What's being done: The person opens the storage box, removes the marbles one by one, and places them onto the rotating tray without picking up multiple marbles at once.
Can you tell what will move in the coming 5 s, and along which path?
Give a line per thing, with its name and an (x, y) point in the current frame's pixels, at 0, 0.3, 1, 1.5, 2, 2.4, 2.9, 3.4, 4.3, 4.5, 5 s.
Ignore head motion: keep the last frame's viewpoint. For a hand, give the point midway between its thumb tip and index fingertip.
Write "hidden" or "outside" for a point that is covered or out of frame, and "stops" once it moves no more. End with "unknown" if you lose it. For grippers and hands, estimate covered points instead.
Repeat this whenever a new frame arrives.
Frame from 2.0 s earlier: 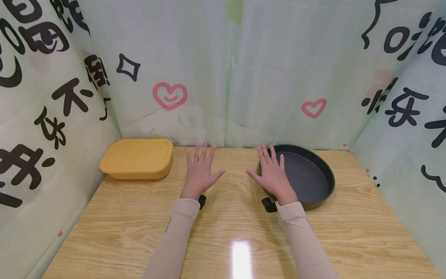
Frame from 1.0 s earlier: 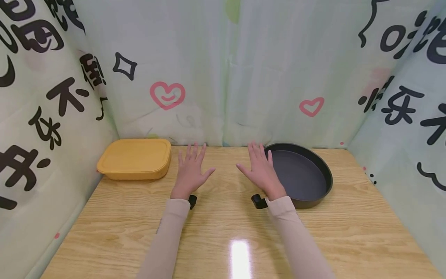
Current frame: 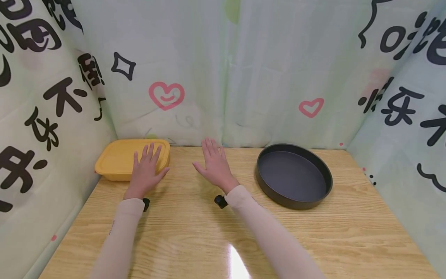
yellow storage box: (131, 170) (131, 170) (131, 170) (135, 170) (143, 172) (149, 174) (151, 175) (151, 175) (170, 180) (175, 182) (184, 182)
yellow box lid: (133, 157) (133, 157) (133, 157) (134, 157) (142, 158) (148, 161) (150, 162) (150, 162) (169, 167) (175, 169) (183, 170)
left hand: (173, 157) (162, 159) (151, 166) (153, 168) (160, 170) (165, 172) (141, 158) (140, 158) (156, 165) (161, 166) (171, 169)

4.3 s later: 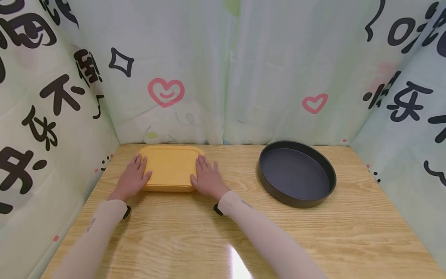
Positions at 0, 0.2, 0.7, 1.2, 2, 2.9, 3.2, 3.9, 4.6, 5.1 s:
yellow storage box: (171, 179) (176, 180) (185, 181) (194, 183) (201, 184) (202, 187) (205, 190) (218, 194) stops
yellow box lid: (170, 166) (175, 167) (184, 169) (193, 171) (200, 175) (202, 179) (205, 182) (218, 187) stops
left hand: (157, 164) (161, 165) (171, 168) (181, 175) (205, 184) (192, 165) (192, 171) (207, 181) (204, 184) (212, 188)
right hand: (200, 166) (206, 167) (218, 167) (225, 164) (228, 158) (216, 177) (220, 177) (234, 177) (238, 168) (242, 167)

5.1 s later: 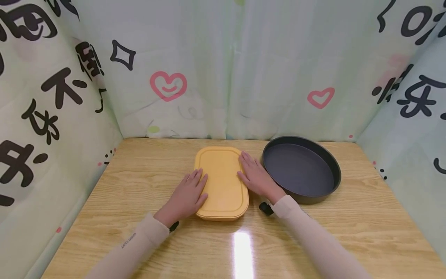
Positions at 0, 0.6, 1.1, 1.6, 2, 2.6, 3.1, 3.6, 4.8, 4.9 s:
yellow box lid: (221, 181) (220, 181) (220, 180) (219, 178) (218, 174) (210, 158) (199, 133) (163, 136) (150, 170) (150, 170)
left hand: (215, 184) (231, 211) (230, 211) (228, 200) (227, 192) (212, 163) (172, 142) (143, 149) (126, 175) (126, 175)
right hand: (244, 163) (252, 170) (251, 174) (250, 171) (248, 171) unknown

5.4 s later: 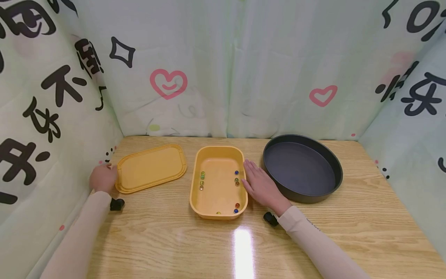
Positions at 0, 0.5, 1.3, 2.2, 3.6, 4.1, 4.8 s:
left hand: (124, 165) (189, 159) unknown

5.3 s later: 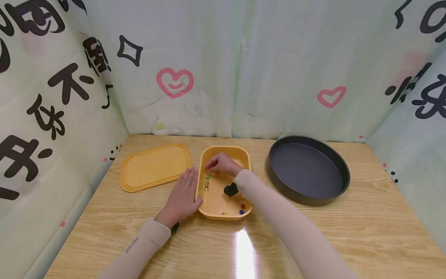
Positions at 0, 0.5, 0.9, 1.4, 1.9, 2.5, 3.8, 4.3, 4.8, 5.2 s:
yellow-green glass marble: (208, 174) (207, 174) (208, 174) (209, 172) (208, 169) (210, 160) (256, 141) (272, 139) (290, 141) (301, 143)
right hand: (213, 169) (214, 173) (214, 173) (214, 171) (213, 166) (217, 156) (260, 141) (276, 141) (294, 142) (304, 144)

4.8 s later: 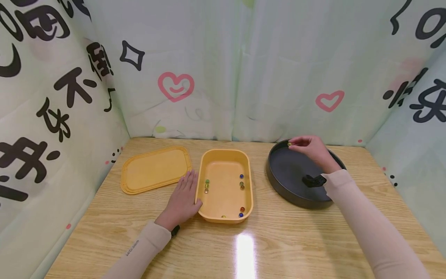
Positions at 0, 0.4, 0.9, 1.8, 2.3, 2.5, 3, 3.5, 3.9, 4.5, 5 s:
yellow-green glass marble: (289, 144) (300, 146) (306, 151) (307, 157) (307, 157) (307, 158) (308, 160) (306, 160) (307, 157) (305, 158) hidden
right hand: (293, 145) (303, 147) (309, 151) (310, 156) (311, 157) (311, 157) (312, 158) (311, 158) (312, 156) (313, 145) (284, 141)

